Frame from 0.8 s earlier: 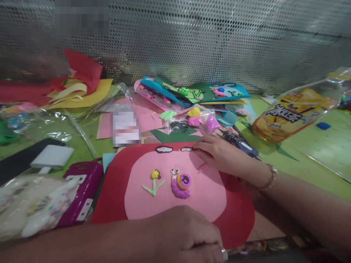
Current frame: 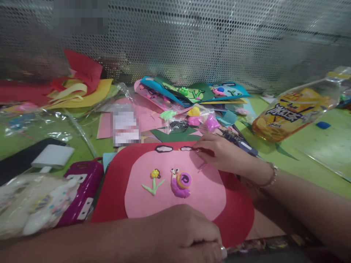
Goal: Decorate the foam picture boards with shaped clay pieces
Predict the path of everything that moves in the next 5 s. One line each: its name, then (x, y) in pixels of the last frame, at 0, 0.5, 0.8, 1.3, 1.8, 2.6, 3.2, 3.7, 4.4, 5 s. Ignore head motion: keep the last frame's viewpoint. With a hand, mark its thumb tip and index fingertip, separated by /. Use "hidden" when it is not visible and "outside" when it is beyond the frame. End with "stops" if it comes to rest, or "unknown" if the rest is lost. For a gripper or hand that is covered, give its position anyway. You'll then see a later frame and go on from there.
right hand: (199, 151)/(193, 152) (199, 151)/(194, 154) (204, 152)/(196, 153) (200, 152)/(192, 147) (203, 152)/(190, 143) (207, 149)/(193, 152) (207, 150)/(194, 154) (207, 152)/(194, 156) (207, 148)/(193, 146) (208, 148)/(194, 147)

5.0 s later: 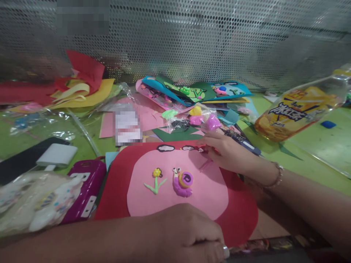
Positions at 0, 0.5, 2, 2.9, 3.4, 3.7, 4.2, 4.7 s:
green foam picture board: (188, 91) (188, 91) (171, 79) (181, 55) (184, 124) stops
left hand: (225, 256)/outside (224, 256)/outside (222, 253)/(216, 258) (219, 253)/outside (224, 251)/outside (224, 252)/outside (225, 258)/outside (227, 258)/outside
right hand: (210, 147)/(195, 146) (210, 148)/(195, 148) (191, 103)/(182, 97) (194, 110)/(186, 100) (197, 172)/(184, 166) (219, 122)/(220, 106) (221, 119)/(220, 113) (223, 125)/(221, 118)

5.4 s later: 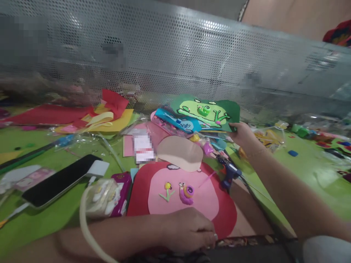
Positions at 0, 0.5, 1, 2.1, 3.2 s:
green foam picture board: (204, 113) (207, 121) (208, 125) stops
blue foam picture board: (177, 121) (177, 121) (170, 118) (180, 154) (182, 166)
right hand: (227, 124)/(231, 121) (226, 114)/(228, 113) (178, 131)/(180, 123) (185, 176)/(168, 163) (210, 159)/(207, 144)

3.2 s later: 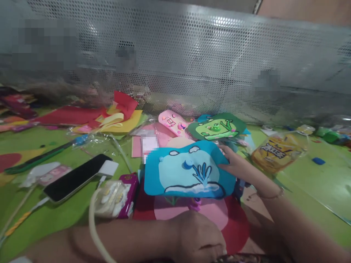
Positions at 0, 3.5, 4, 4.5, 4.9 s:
blue foam picture board: (189, 170) (193, 168) (191, 167) (191, 152) (190, 152)
right hand: (218, 164)/(215, 147) (213, 132)/(215, 134) (219, 167)/(216, 162) (234, 167)/(225, 157) (232, 166)/(223, 157)

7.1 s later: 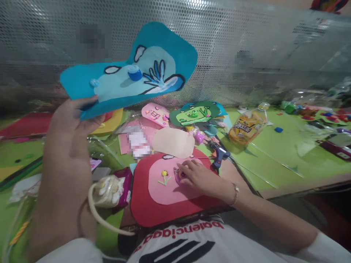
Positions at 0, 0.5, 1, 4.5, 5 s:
blue foam picture board: (136, 71) (130, 72) (125, 68) (122, 82) (123, 80)
beige oval foam sheet: (173, 142) (171, 142) (209, 95) (186, 112) (186, 112)
right hand: (182, 178)/(177, 166) (186, 141)/(189, 135) (216, 105)/(213, 101) unknown

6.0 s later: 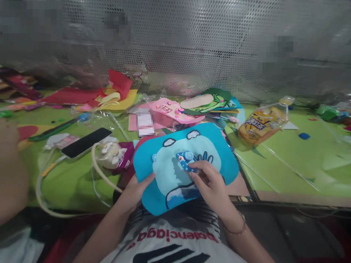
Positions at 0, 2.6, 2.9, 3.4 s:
blue foam picture board: (184, 167) (150, 90) stops
pink foam picture board: (173, 111) (176, 113) (175, 112) (180, 130)
small blue clay figure: (185, 163) (148, 91) stops
left hand: (158, 171)/(154, 165) (129, 94)/(134, 97) (108, 98)/(115, 100) unknown
right hand: (194, 173)/(190, 170) (196, 112)/(195, 113) (198, 109)/(196, 110) (217, 143)/(217, 133)

